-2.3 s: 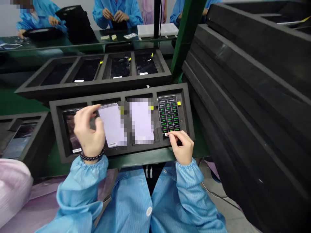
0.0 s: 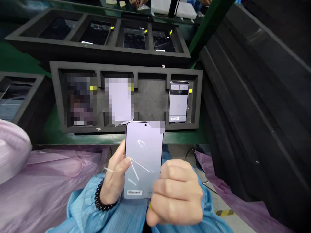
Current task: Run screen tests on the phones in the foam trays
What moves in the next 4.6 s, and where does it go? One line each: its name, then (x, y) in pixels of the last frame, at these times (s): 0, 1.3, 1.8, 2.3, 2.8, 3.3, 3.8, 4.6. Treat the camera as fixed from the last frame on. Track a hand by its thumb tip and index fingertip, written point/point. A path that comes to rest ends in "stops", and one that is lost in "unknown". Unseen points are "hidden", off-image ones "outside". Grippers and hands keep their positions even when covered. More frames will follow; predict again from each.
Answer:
smartphone with clear film and yellow tab: (143, 161) (152, 162) (155, 159) (152, 145) (152, 143) (143, 140) (152, 101) (152, 101)
left hand: (132, 151)/(136, 136) (145, 148)/(154, 137) unknown
right hand: (124, 213)/(147, 198) (167, 124)/(148, 127) (158, 122)/(148, 120) (157, 111)/(140, 117) (166, 110)/(143, 116) (190, 112)/(169, 111) (182, 119)/(173, 120) (152, 128)/(147, 121)

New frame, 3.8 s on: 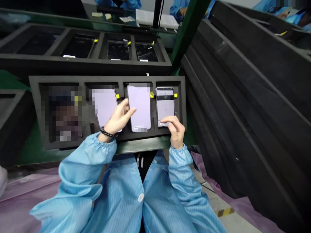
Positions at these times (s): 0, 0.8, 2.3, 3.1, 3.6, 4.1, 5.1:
left hand: (140, 106)/(137, 102) (104, 146)/(100, 132) (103, 147)/(98, 132) (104, 146)/(99, 130) (97, 148)/(93, 132) (109, 126)/(108, 109) (81, 110)/(43, 94)
right hand: (169, 123)/(161, 124) (141, 134)/(136, 127) (142, 134)/(135, 123) (141, 134)/(136, 125) (144, 133)/(138, 128) (153, 118)/(148, 110) (149, 116)/(145, 113)

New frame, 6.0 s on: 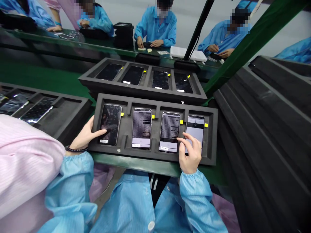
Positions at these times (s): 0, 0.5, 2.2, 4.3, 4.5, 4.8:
left hand: (109, 128)/(103, 114) (99, 118)/(101, 112) unknown
right hand: (183, 142)/(177, 139) (182, 142)/(177, 140) (205, 144)/(203, 137) (211, 149)/(201, 140) (210, 148)/(203, 139) (203, 146)/(201, 136)

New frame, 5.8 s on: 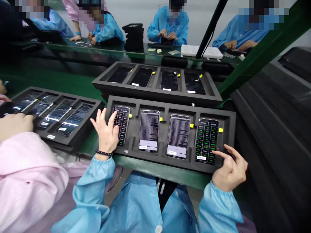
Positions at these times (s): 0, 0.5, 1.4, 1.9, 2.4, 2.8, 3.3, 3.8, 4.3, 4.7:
left hand: (118, 125)/(116, 112) (117, 125)/(116, 113) (118, 120)/(118, 109) (121, 122)/(122, 109) (113, 131)/(113, 119) (116, 132)/(118, 119) (113, 137)/(115, 126) (119, 141)/(122, 128) (110, 143)/(111, 129) (111, 144)/(113, 130)

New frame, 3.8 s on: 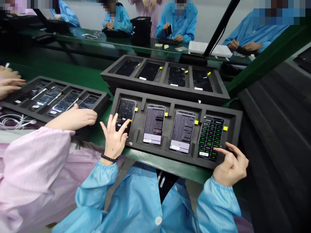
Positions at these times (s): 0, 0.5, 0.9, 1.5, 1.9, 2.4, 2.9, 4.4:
left hand: (125, 132)/(128, 120) (117, 134)/(117, 121) (117, 135)/(119, 123) (120, 132)/(121, 120) (115, 132)/(109, 120) (119, 131)/(111, 115) (127, 134)/(106, 107) (132, 113)/(135, 107)

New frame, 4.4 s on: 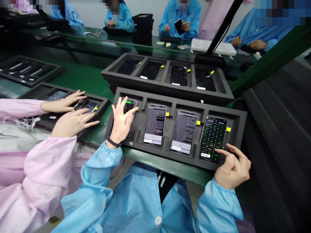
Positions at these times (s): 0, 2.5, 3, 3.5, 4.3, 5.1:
smartphone with clear film and yellow tab: (126, 118) hidden (160, 170) (163, 184) (160, 173) hidden

